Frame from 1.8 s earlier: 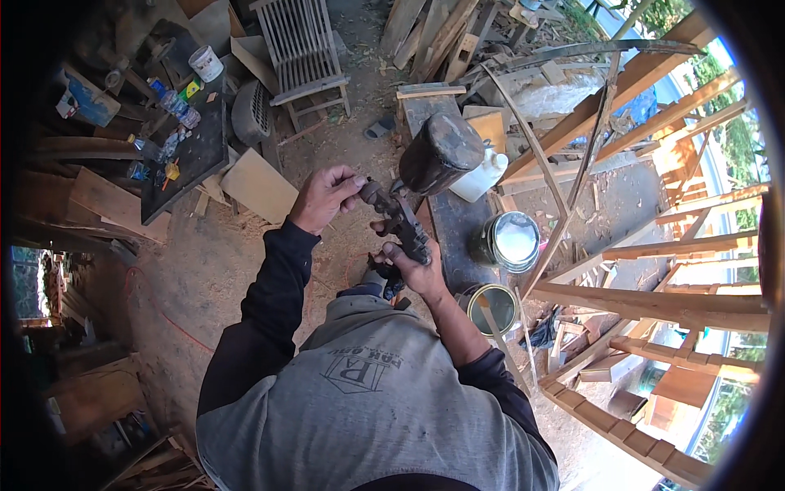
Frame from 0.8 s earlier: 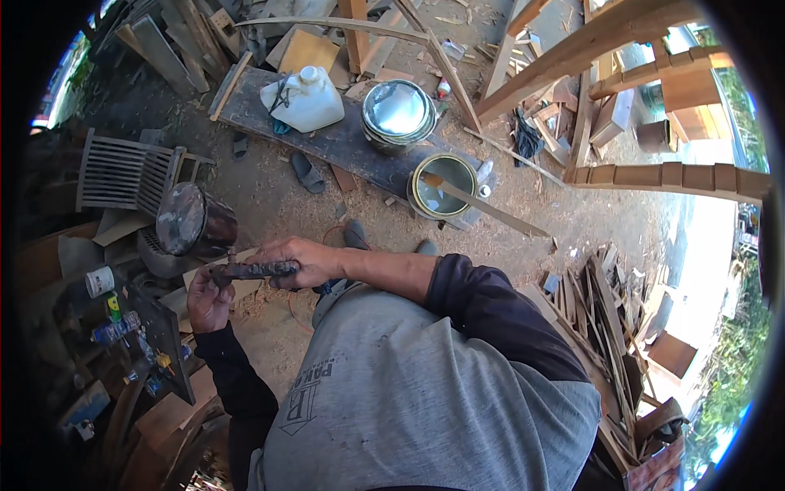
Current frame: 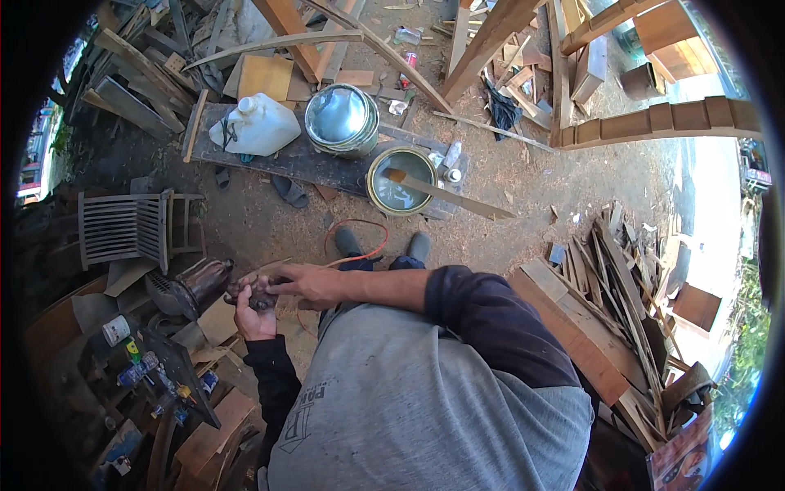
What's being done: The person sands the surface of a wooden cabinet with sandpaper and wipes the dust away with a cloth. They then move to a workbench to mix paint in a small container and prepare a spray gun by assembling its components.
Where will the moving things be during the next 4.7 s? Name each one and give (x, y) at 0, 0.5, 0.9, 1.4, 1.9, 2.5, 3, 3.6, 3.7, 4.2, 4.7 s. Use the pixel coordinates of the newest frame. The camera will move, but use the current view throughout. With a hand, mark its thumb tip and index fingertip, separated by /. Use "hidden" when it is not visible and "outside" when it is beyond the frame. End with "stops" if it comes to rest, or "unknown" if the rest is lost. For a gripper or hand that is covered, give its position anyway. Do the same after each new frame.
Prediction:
paint spray gun with cup: (218, 288) (280, 307) (314, 279) (332, 283) (301, 307) (293, 302) (298, 282) (319, 281) (314, 283) (306, 319) (303, 320)
round spray cup lid: (169, 296) (261, 303) (300, 272) (318, 276) (285, 308) (278, 302) (281, 280) (300, 277) (294, 280) (300, 331) (305, 332)
small white bottle with red label: (453, 179) (454, 176) (421, 217) (372, 278) (324, 338) (327, 320) (330, 307) (434, 249) (447, 229) (456, 166) (419, 245)
orange air hose: (362, 245) (325, 297) (305, 325) (302, 350) (295, 348) (366, 288) (390, 284) (385, 280) (388, 279) (344, 302) (329, 289)
left hand: (242, 286)/(247, 278) (291, 306)/(293, 304) (319, 290)/(321, 292) (332, 292)/(350, 292) (309, 303)/(334, 295) (305, 299)/(330, 294) (314, 283)/(336, 283) (326, 283)/(341, 290) (321, 284)/(337, 291) (312, 321)/(317, 322) (292, 311)/(303, 305)
right hand: (304, 304)/(280, 287) (447, 191)/(448, 169) (452, 211)/(454, 204) (357, 323)/(358, 304) (321, 353)/(319, 338) (321, 352)/(317, 342) (338, 336)/(333, 319) (425, 258)/(431, 236) (434, 240)/(441, 220) (449, 175)/(462, 164) (417, 253)/(424, 238)

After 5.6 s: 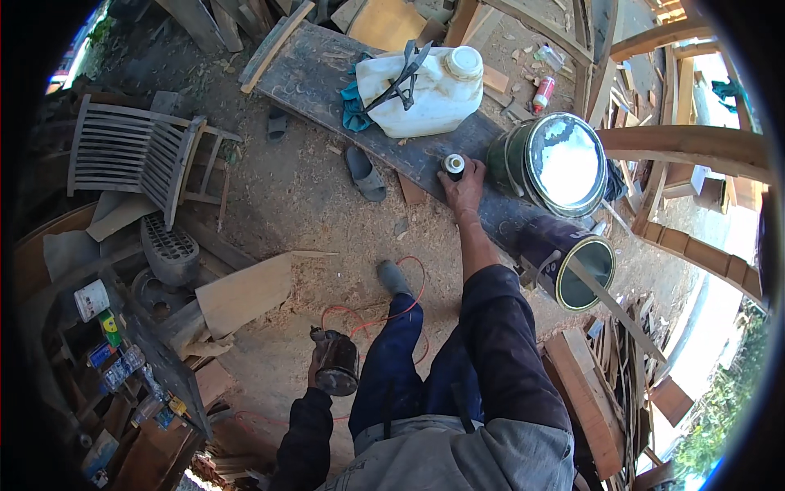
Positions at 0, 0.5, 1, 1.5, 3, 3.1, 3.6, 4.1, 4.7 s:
paint spray gun with cup: (331, 358) (342, 355) (379, 346) (427, 365) (466, 369) (469, 369) (482, 381) (492, 382) (483, 376)
round spray cup lid: (336, 381) (338, 381) (375, 363) (427, 379) (469, 380) (472, 379) (485, 391) (495, 392) (492, 379)
long wooden stirring stick: (611, 304) (611, 304) (611, 304) (615, 299) (599, 277) (604, 270) (542, 267) (551, 258) (648, 270)
open purple paint can: (568, 261) (568, 261) (568, 261) (568, 261) (568, 261) (568, 261) (568, 261) (576, 270) (561, 308)
orange air hose: (374, 317) (396, 314) (440, 293) (433, 318) (415, 369) (416, 368) (417, 369) (421, 368) (386, 397)
left hand: (318, 340)/(337, 337) (329, 334)/(351, 333) (366, 334)/(376, 325) (423, 371)/(409, 346) (459, 381)/(449, 358) (461, 380)/(451, 358) (470, 386)/(459, 367) (480, 392)/(470, 370) (469, 385)/(456, 371)
right hand: (443, 173)/(465, 157) (459, 182)/(472, 161) (585, 304)/(594, 298) (606, 293)/(609, 286) (589, 274)/(589, 263) (586, 281)/(585, 270) (552, 258)/(546, 249) (555, 260)/(555, 242) (581, 285)/(581, 265)

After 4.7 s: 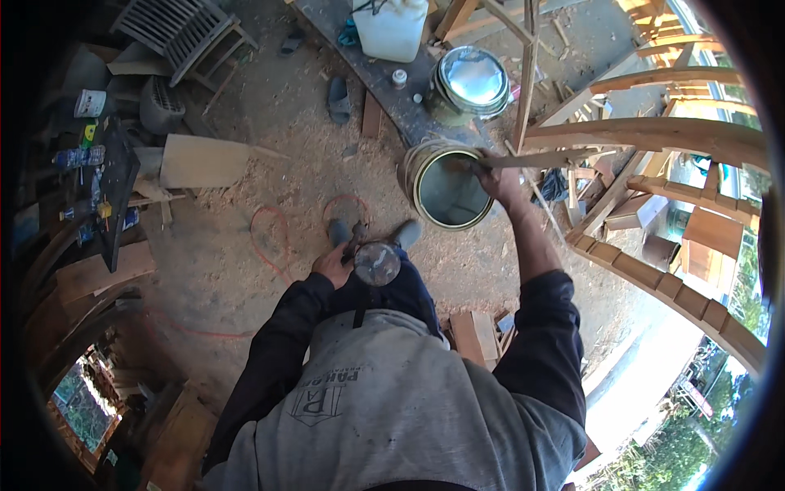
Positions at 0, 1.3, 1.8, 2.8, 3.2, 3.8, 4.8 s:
paint spray gun with cup: (369, 258) (394, 220) (394, 237) (368, 274) (360, 284) (289, 250) (305, 177)
round spray cup lid: (377, 264) hidden hidden hidden hidden hidden (309, 164)
long wooden stirring stick: (534, 160) (530, 177) (530, 177) (530, 177) (530, 177) hidden hidden
open purple paint can: (449, 185) (472, 163) stops
orange air hose: (276, 239) hidden hidden hidden (273, 258) (201, 262) (263, 189)
left hand: (353, 259)/(346, 243) (387, 235)/(388, 211) (376, 232)/(380, 223) (348, 254)/(347, 264) (334, 266)/(333, 278) (347, 279)/(350, 216) (312, 173)/(303, 159)
right hand: (469, 166)/(474, 155) (397, 244)/(431, 216) (400, 257)/(429, 241) (382, 290)/(395, 259) (375, 283)/(381, 260) (332, 242)/(339, 221) (365, 116)/(380, 103)

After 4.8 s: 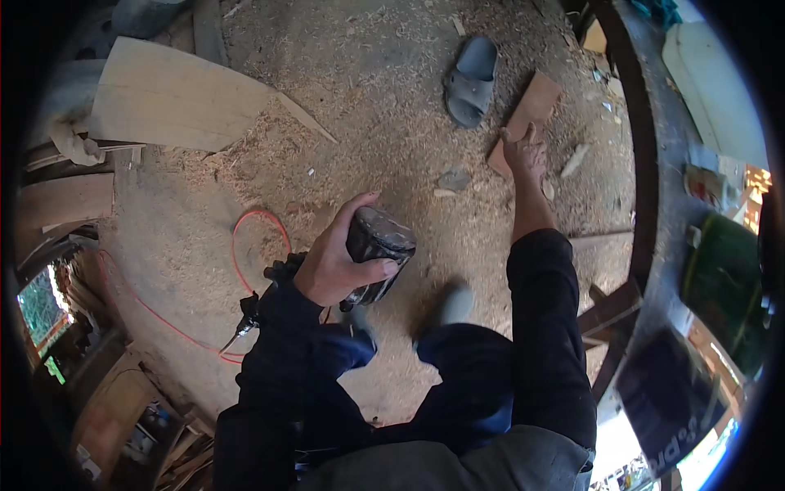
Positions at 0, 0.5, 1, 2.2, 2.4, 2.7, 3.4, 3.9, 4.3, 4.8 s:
paint spray gun with cup: (365, 264) (393, 226) (365, 222) (380, 209) (380, 213) (388, 219) (384, 218) (398, 213) (388, 217) (343, 234)
round spray cup lid: (385, 230) (414, 191) (384, 184) (395, 153) (395, 161) (405, 174) (400, 173) (414, 171) (402, 175) (380, 118)
short reddish wooden plank: (525, 123) (523, 134) (485, 191) (445, 230) (418, 206) (416, 208) (473, 230) (454, 209) (437, 229) (507, 191)
orange air hose: (239, 264) (256, 304) (235, 299) (229, 305) (227, 304) (229, 302) (233, 299) (236, 287) (233, 294) (325, 304)
left hand: (390, 271)/(371, 201) (409, 216)/(408, 157) (399, 212)/(369, 153) (413, 196)/(380, 144) (414, 208)/(373, 148) (420, 211)/(377, 152) (420, 209)/(383, 154) (420, 208)/(395, 157) (420, 211)/(396, 151) (370, 238)/(341, 151)
right hand: (500, 137)/(531, 127) (504, 128)/(534, 111) (487, 205)/(495, 174) (495, 257)/(502, 266) (496, 245)/(497, 232) (491, 244)/(481, 227) (494, 262)/(507, 274) (498, 252)/(500, 259) (486, 256)/(491, 273) (512, 209)/(537, 187)

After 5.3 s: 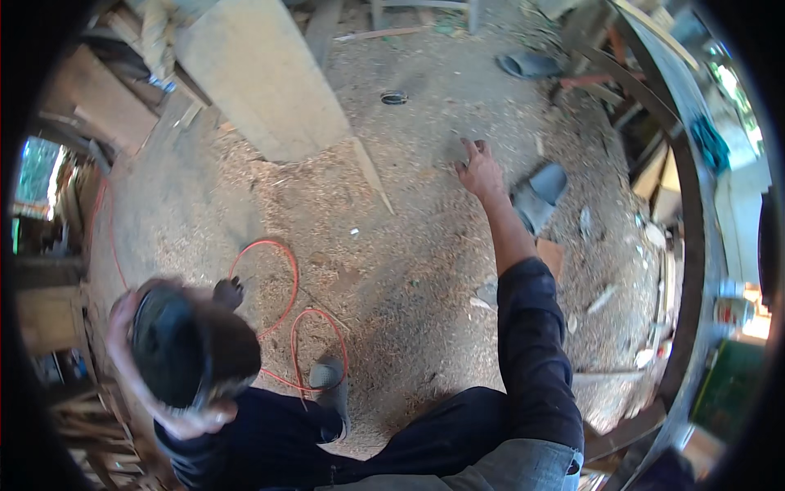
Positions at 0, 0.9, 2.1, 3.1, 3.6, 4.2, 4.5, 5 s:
paint spray gun with cup: (202, 344) (128, 473) hidden (250, 249) (563, 269) (537, 319) (541, 323) (558, 368)
round spray cup lid: (394, 97) hidden (351, 101) (542, 300) (591, 304) (560, 329) (677, 377) (684, 388)
orange air hose: (294, 313) (206, 339) hidden (341, 289) (386, 336) (443, 389) (430, 390) (316, 361)
right hand: (458, 166)/(465, 139) (359, 132)/(366, 118) (347, 86)/(346, 89) (557, 308)/(564, 294) (604, 329)/(607, 300) (574, 337)/(579, 334) (684, 392)/(695, 385) (696, 413)/(704, 413)

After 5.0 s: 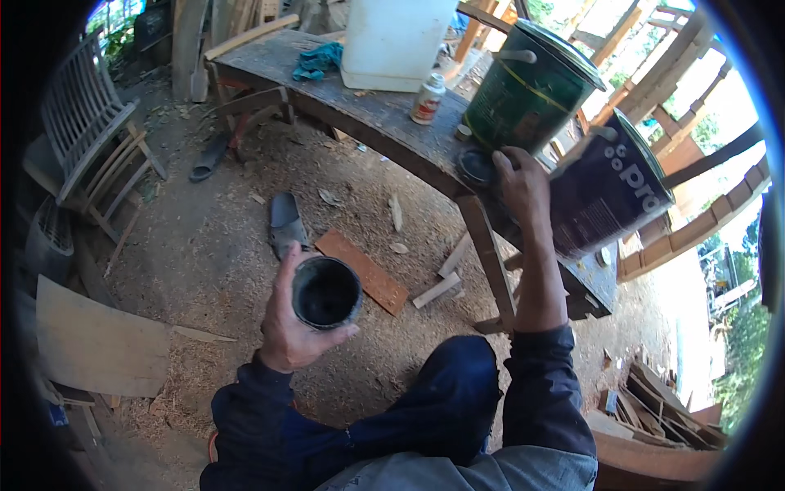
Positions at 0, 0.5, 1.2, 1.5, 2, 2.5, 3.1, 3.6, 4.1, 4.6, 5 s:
paint spray gun with cup: (325, 295) (320, 288) (314, 368) (371, 434) (395, 483) (421, 437) (544, 380) (744, 278) (755, 224) (759, 230) hidden
long wooden stirring stick: (711, 157) (711, 157) (711, 157) (711, 157) (700, 143) (617, 112) (679, 117) hidden hidden hidden hidden
open purple paint can: (607, 190) (607, 190) (607, 190) (607, 190) (607, 190) (601, 191) (655, 175) hidden hidden hidden hidden
orange air hose: (227, 432) (176, 468) (153, 427) (169, 457) outside hidden hidden hidden hidden hidden hidden
left hand: (356, 329)/(292, 242) (359, 312)/(274, 237) (309, 380)/(302, 350) (337, 451)/(310, 420) outside/(337, 475) (416, 452)/(365, 417) (555, 419)/(499, 407) unknown
right hand: (505, 158)/(515, 147) (348, 337)/(328, 228) (370, 426)/(322, 246) (609, 350)/(609, 305) (656, 171)/(660, 169) (599, 167)/(590, 154) (666, 188)/(660, 181) unknown

